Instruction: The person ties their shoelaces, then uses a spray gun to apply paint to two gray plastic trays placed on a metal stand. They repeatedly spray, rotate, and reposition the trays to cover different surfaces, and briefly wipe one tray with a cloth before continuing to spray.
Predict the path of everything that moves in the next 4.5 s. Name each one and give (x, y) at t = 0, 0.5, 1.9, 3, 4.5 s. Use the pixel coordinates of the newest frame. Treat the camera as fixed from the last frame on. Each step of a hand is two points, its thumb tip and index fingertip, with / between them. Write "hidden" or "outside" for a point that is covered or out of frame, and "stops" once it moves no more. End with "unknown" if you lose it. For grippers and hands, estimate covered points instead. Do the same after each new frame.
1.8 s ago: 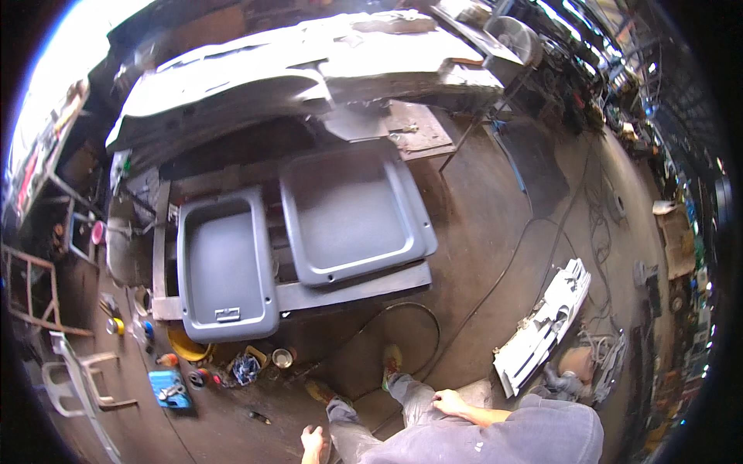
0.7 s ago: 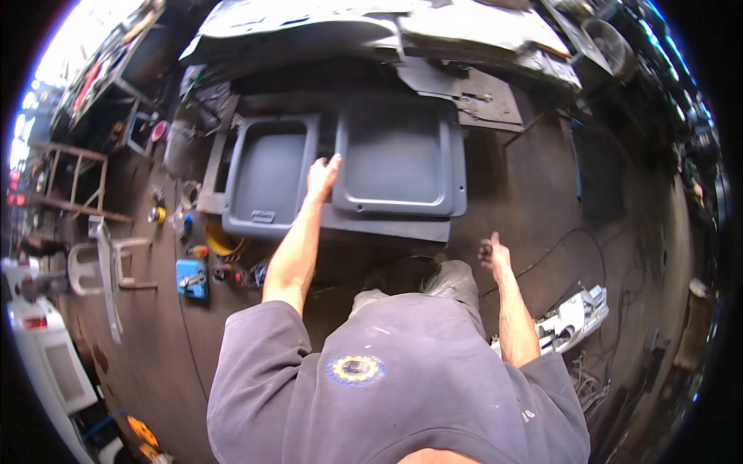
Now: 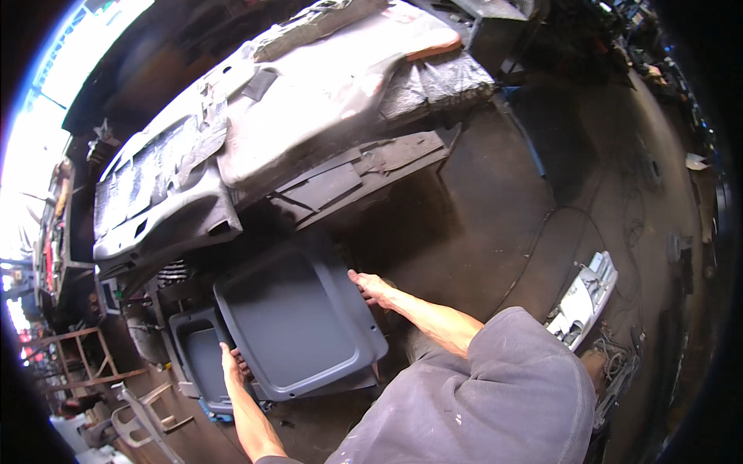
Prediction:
large plain gray plastic tray: (300, 316) (357, 288) (341, 41) (476, 20) (478, 1)
left hand: (221, 342)/(244, 348) (211, 352)/(244, 345) (259, 69)/(279, 85) (439, 3)/(445, 20) (495, 123)/(487, 129)
right hand: (351, 271)/(350, 279) (409, 207)/(390, 227) outside/(383, 13) (517, 3)/(513, 18) (483, 52)/(477, 52)

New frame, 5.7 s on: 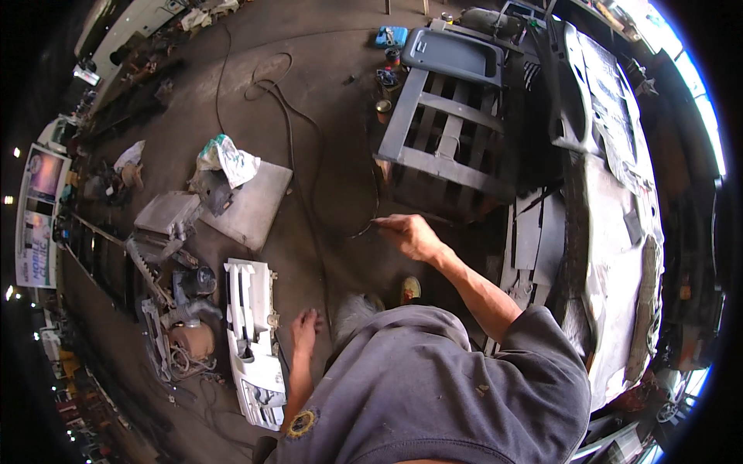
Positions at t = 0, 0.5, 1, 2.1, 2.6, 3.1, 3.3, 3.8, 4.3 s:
left hand: (315, 310)/(319, 310) (298, 167)/(311, 167) (279, 109)/(281, 108) (317, 39)/(318, 42) (388, 28)/(391, 27) (446, 69)/(461, 53) (447, 75)/(464, 58) (445, 76)/(459, 56) (441, 70)/(452, 58)
right hand: (386, 235)/(376, 227) (313, 186)/(304, 162) (288, 121)/(282, 107) (405, 89)/(414, 89) (437, 100)/(442, 105) stops

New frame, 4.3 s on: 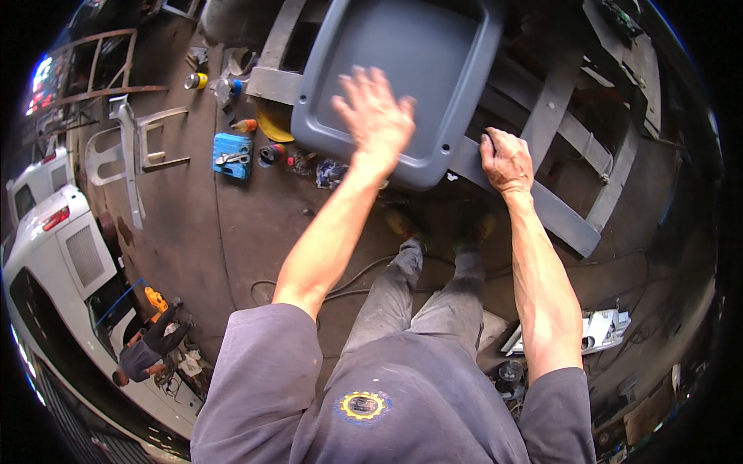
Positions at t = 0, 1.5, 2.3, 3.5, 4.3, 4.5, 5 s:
gray plastic tray with latch: (398, 79) (398, 79) (398, 79) (506, 124) (576, 189) stops
left hand: (411, 102)/(374, 72) (422, 56)/(395, 30) (453, 93)/(459, 72) (441, 102)/(426, 82) (495, 151)/(482, 125) (460, 210)/(451, 195) (498, 250)/(500, 235)
right hand: (484, 139)/(489, 132) (486, 141)/(490, 134) (484, 141)/(488, 136) (569, 193)/(567, 174) (590, 243)/(587, 235) (551, 287)/(548, 283) (513, 322)/(514, 321)

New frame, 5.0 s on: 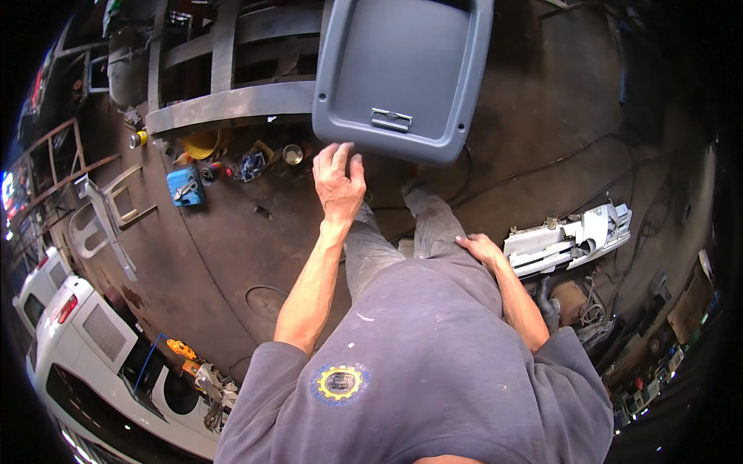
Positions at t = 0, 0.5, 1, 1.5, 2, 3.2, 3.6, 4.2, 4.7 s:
left hand: (358, 158)/(350, 144) (429, 122)/(401, 64) (425, 120)/(404, 60) (407, 83)/(367, 35) (424, 117)/(391, 58) (392, 86)/(375, 48) (355, 118)/(330, 95) stops
right hand: (458, 236)/(466, 238) (453, 158)/(446, 156) (442, 170)/(436, 170) (445, 171)/(436, 175) (440, 162)/(431, 163) (439, 157)/(437, 153) (411, 151)/(404, 118) (418, 144)/(409, 117) (412, 151)/(406, 118)

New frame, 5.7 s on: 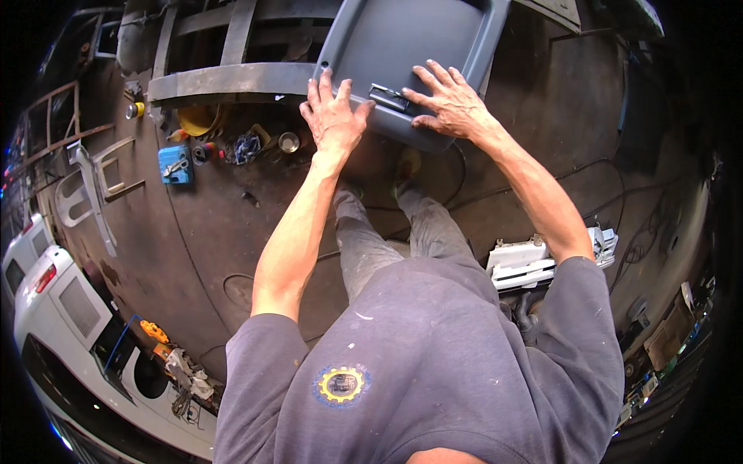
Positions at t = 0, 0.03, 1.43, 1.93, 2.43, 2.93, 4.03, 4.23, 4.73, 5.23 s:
paint spray gun with cup: hidden hidden hidden hidden (285, 155) (304, 150) (550, 190) (563, 195) (584, 172) (578, 107)
left hand: (370, 104)/(347, 82) (370, 104)/(347, 81) (345, 101)/(320, 79) (420, 213)/(418, 197) (306, 186)/(306, 195) (302, 154)/(302, 160) (545, 230)/(493, 170) (557, 233)/(512, 171) (582, 198)/(531, 151) (546, 128)/(500, 104)
right hand: (415, 121)/(408, 88) (419, 120)/(414, 89) (432, 87)/(445, 87) (445, 149)/(456, 157) (447, 255)/(461, 244) (449, 256)/(466, 230) (509, 211)/(509, 192) (526, 218)/(525, 208) (549, 209)/(544, 168) (560, 160)/(546, 112)

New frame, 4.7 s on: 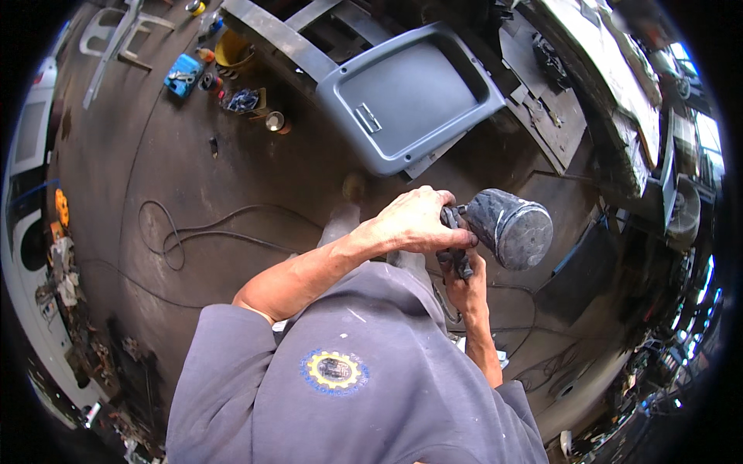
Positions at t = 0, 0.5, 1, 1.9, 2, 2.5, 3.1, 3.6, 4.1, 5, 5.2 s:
paint spray gun with cup: (482, 230) (502, 188) (468, 162) (470, 171) (470, 171) (467, 171) (461, 174) (466, 171) (473, 168) (475, 156) (477, 156)
left hand: (470, 243)/(445, 203) (464, 185)/(440, 163) (415, 159)/(374, 135) (414, 167)/(390, 142) (413, 170)/(393, 146) (411, 169)/(382, 139) (361, 137)/(334, 135) (387, 155)/(348, 149) (378, 119)/(343, 107) (432, 72)/(423, 45) (423, 93)/(414, 62)
right hand: (441, 261)/(452, 227) (468, 225)/(475, 186) (446, 199)/(446, 166) (450, 206)/(451, 178) (450, 205)/(450, 176) (447, 208)/(447, 180) (443, 211)/(442, 181) (448, 206)/(448, 179) (456, 204)/(454, 176) (446, 198)/(454, 166) (444, 197)/(458, 167)

